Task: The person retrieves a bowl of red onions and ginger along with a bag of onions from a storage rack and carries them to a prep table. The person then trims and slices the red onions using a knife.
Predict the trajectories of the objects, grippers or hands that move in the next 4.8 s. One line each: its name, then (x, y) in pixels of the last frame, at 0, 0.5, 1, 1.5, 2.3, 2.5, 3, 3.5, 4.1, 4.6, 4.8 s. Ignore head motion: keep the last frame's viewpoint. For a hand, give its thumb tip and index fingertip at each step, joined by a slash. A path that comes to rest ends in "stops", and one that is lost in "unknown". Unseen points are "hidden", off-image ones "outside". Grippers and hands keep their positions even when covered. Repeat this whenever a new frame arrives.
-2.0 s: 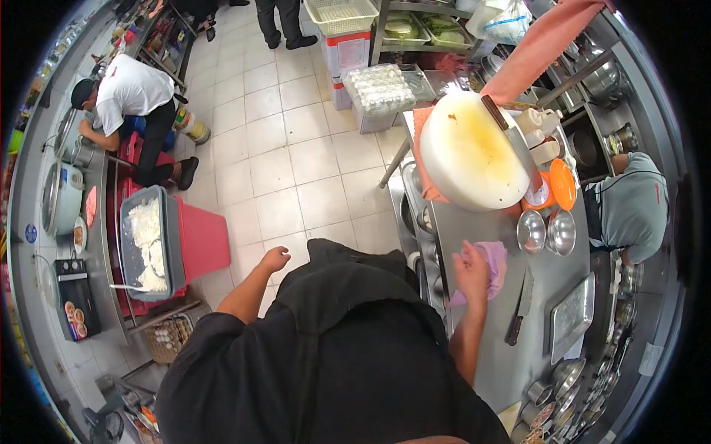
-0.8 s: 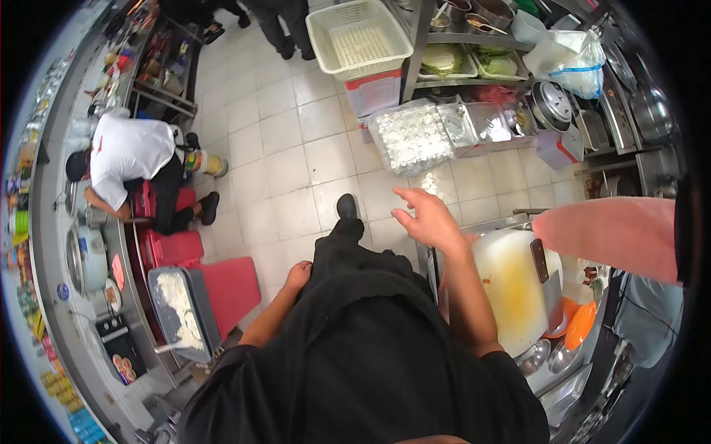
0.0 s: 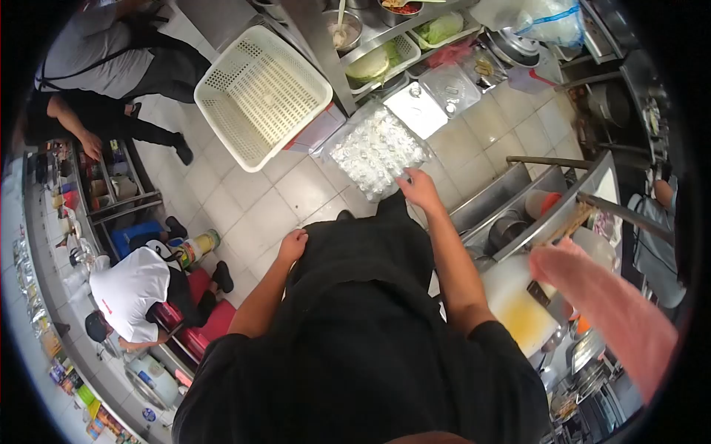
clear bag of green vegetables: hidden hidden hidden (380, 90) (378, 94) (380, 93) hidden hidden (397, 102) (416, 70) (382, 40)
left hand: (307, 234)/(306, 231) (324, 211)/(320, 206) (322, 196)/(319, 190) (326, 195)/(323, 190) (332, 196)/(328, 191) (334, 190)/(330, 186) stops
right hand: (398, 179)/(406, 169) (420, 128)/(422, 137) (386, 138)/(401, 136) (391, 104)/(395, 98) (391, 100)/(392, 97) (390, 97)/(393, 96) (374, 101)/(374, 99) (365, 96)/(370, 93) (414, 108)/(414, 106) (440, 80)/(447, 73) (417, 59)/(422, 56)

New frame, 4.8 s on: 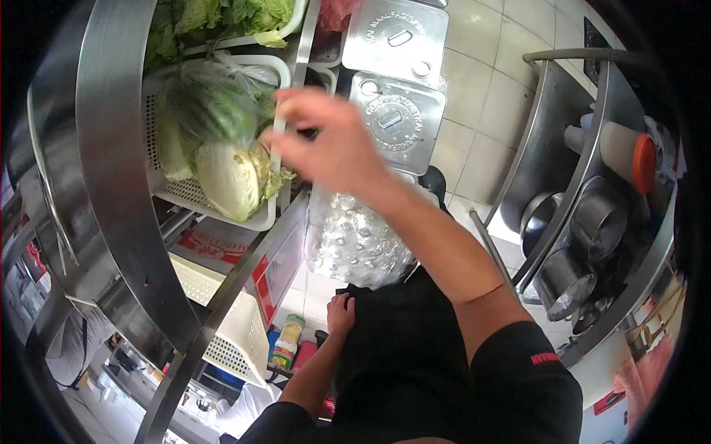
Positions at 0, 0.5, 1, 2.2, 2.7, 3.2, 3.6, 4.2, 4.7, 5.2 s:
pink plastic bag: (337, 13) (332, 22) (358, 56) (351, 86) (381, 60) (376, 70) stops
metal colander of peeled red onions: (314, 81) (314, 81) (314, 81) (314, 81) (314, 81) (308, 114) (310, 116) (379, 235) (357, 261) (351, 262)
white plastic basket: (325, 80) (325, 80) (325, 80) (325, 80) (325, 80) (325, 80) (325, 80) hidden hidden (302, 127)
piece of ginger: hidden hidden hidden hidden (302, 120) (299, 121) (305, 123) (378, 242) (361, 265) (360, 268)
left hand: (352, 300)/(346, 295) (352, 298)/(347, 293) (357, 298)/(352, 294) (356, 300)/(350, 296) (353, 300)/(348, 295) (352, 300)/(347, 295) (350, 300)/(345, 296) (333, 296)/(334, 285) (344, 284)/(345, 278) (343, 284)/(345, 278)
right hand: (274, 137)/(278, 109) outside (387, 147)/(381, 145) (391, 144)/(385, 146) outside (318, 122)/(324, 130) (329, 120)/(334, 124) (436, 242)/(441, 245) (382, 215)/(386, 209) (307, 135)/(323, 130)

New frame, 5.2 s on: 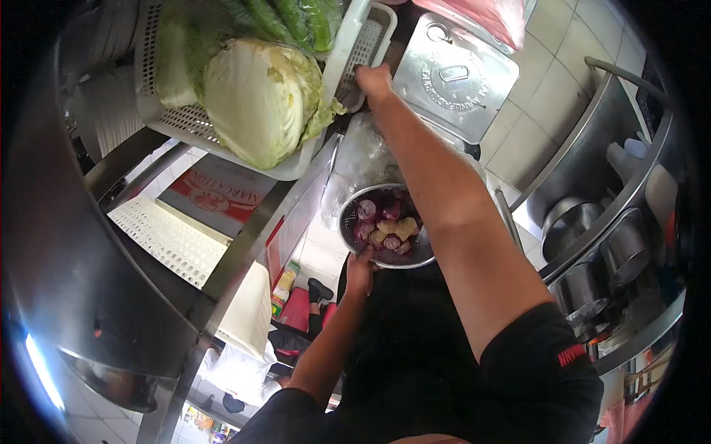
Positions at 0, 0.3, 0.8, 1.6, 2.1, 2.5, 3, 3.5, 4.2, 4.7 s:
metal colander of peeled red onions: (388, 225) (387, 225) (394, 226) (396, 225) (376, 202) (370, 201) (375, 202) (376, 201) (366, 211) (370, 224)
white plastic basket: (364, 53) (367, 50) (374, 52) (456, 83) (408, 68) (358, 60) (364, 58) (362, 65) (346, 95) (369, 101)
red mesh bag of onions: hidden hidden hidden (393, 53) (363, 55) hidden hidden hidden hidden (353, 76)
single peeled red onion: hidden hidden hidden (453, 62) (396, 43) hidden hidden hidden hidden hidden
piece of ginger: (393, 231) (393, 230) (396, 230) (395, 228) (378, 208) (373, 206) (378, 206) (379, 206) (369, 215) (372, 227)
left hand: (370, 246)/(371, 239) (369, 244)/(373, 237) (370, 249)/(373, 242) (373, 252)/(372, 244) (359, 238)/(359, 230) (356, 239)/(357, 227) (361, 240)/(361, 229) (362, 240)/(364, 230) (351, 249)/(352, 242) (355, 262)/(356, 253)
right hand: (357, 68)/(373, 66) (350, 69)/(365, 70) (361, 63)/(383, 56) (510, 125)/(504, 113) (437, 83)/(436, 74) (358, 49)/(375, 40) (355, 75)/(357, 80) (437, 115)/(433, 108) (355, 65)/(354, 67) (381, 52)/(374, 49)

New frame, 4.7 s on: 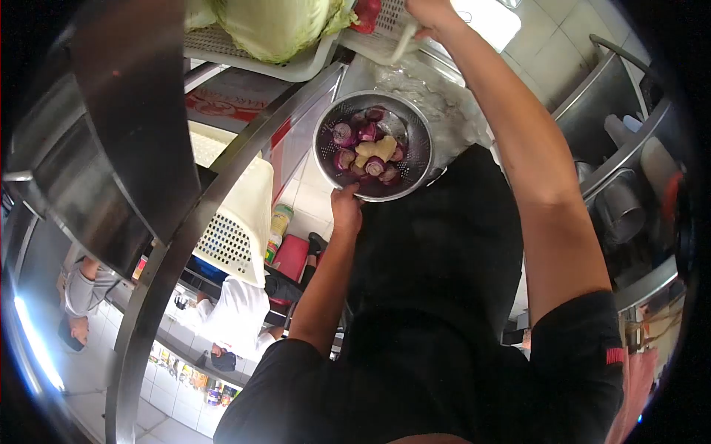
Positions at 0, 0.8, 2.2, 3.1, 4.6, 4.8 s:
metal colander of peeled red onions: (373, 147) (343, 178) (349, 189) (421, 196) (459, 238) (464, 267)
white plastic basket: (383, 28) (545, 148) (437, 206) (437, 206) (477, 213) (496, 254)
red mesh bag of onions: (366, 13) (495, 75) (411, 99) (417, 116) (490, 122) (531, 156)
single peeled red onion: hidden (537, 139) (428, 169) hidden hidden hidden
piece of ginger: (375, 150) (345, 182) (347, 195) (421, 199) (458, 243) (461, 273)
left hand: (356, 185)/(358, 177) (330, 221)/(327, 213) (317, 233)/(320, 226) (376, 213)/(380, 199) (387, 210)/(384, 217) (397, 251)/(399, 252)
right hand: outside (541, 223)/(548, 198) (421, 171)/(441, 160) (440, 141)/(471, 104) (569, 226)/(563, 225) (578, 272)/(574, 265)

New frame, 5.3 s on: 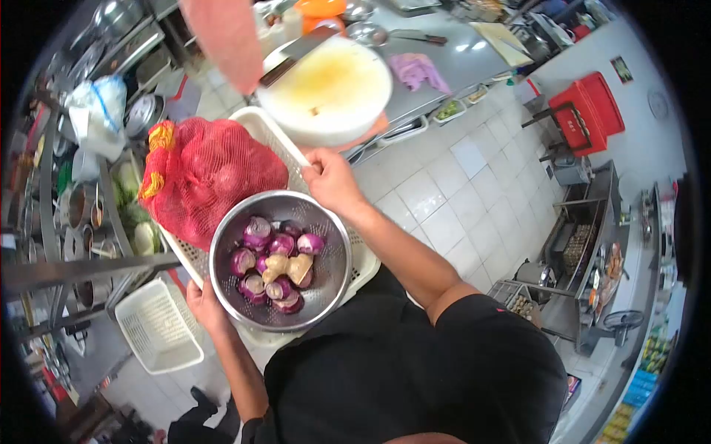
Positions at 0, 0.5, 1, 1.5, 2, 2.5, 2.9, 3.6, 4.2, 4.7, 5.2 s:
metal colander of peeled red onions: (280, 261) (413, 212) (464, 165) (494, 136) (494, 99) (475, 76) (476, 72) (480, 68) (496, 68) (497, 42) (495, 66)
white plastic basket: (267, 228) (431, 184) (484, 142) (510, 113) (506, 82) (484, 59) (490, 54) stops
red mesh bag of onions: (209, 178) (439, 116) (504, 93) (532, 77) (524, 50) (499, 27) (512, 27) stops
piece of ginger: (288, 268) (414, 221) (465, 170) (494, 141) (495, 103) (477, 79) (478, 75) (474, 73) (504, 60) (499, 75) (495, 55)
left hand: (207, 273)/(208, 273) (353, 195)/(356, 193) (434, 129)/(434, 130) (477, 93)/(473, 94) (477, 72)/(476, 74) (458, 59)/(456, 58) (457, 62)/(453, 64) (484, 69)/(478, 63) (497, 70)/(490, 65) (496, 52)/(491, 48) (490, 74)/(480, 69)
right hand: (305, 169)/(304, 167) (473, 158)/(469, 152) (513, 140)/(511, 138) (537, 125)/(534, 126) (522, 82)/(519, 83) (493, 52)/(490, 52) (507, 50)/(504, 48) (508, 69)/(503, 59) (520, 50)/(514, 51) (514, 62)/(512, 65) (512, 45)/(507, 47)

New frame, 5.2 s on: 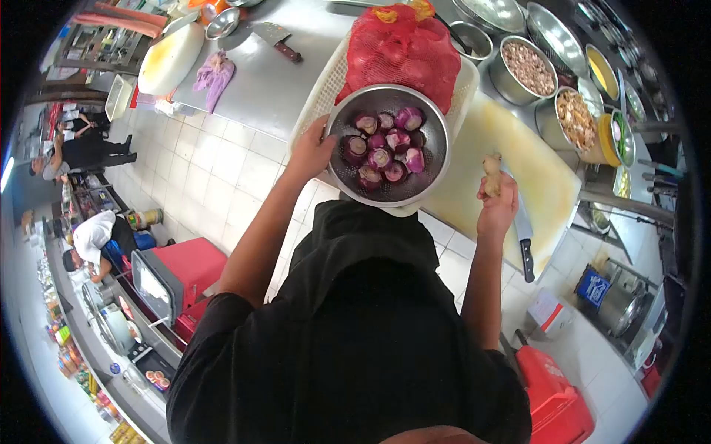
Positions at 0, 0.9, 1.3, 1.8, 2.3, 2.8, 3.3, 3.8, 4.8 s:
metal colander of peeled red onions: (388, 145) (370, 123) stops
piece of ginger: (491, 174) (291, 134) (240, 124) (139, 118) (164, 79) (200, 93) hidden hidden hidden
left hand: (333, 136)/(331, 116) (235, 222)/(235, 215) (210, 211)/(211, 207) (208, 241)/(211, 240) (162, 197)/(165, 196) (147, 177)/(150, 179) (131, 165)/(135, 166) (133, 161)/(136, 162) (163, 154)/(167, 152)
right hand: (507, 176)/(496, 169) (238, 145)/(241, 140) (201, 128)/(204, 127) (110, 120)/(114, 117) (137, 85)/(141, 84) (174, 87)/(175, 89) (174, 27)/(175, 30) (183, 81)/(188, 83) (213, 191)/(219, 194)

